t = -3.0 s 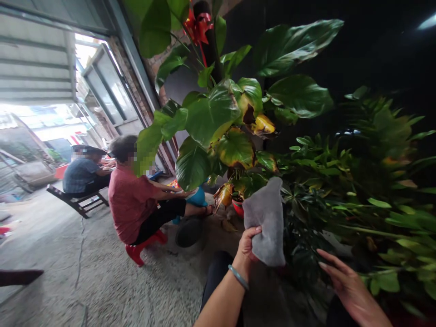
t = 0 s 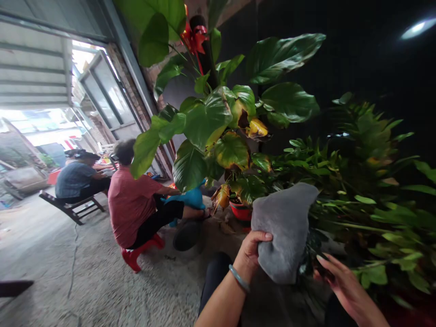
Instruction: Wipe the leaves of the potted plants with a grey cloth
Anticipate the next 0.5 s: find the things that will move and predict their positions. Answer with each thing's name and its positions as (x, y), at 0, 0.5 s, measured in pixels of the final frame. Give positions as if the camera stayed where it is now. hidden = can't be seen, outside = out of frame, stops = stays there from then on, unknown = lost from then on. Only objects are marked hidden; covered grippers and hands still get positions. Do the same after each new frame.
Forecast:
grey cloth: (283, 231) (286, 244)

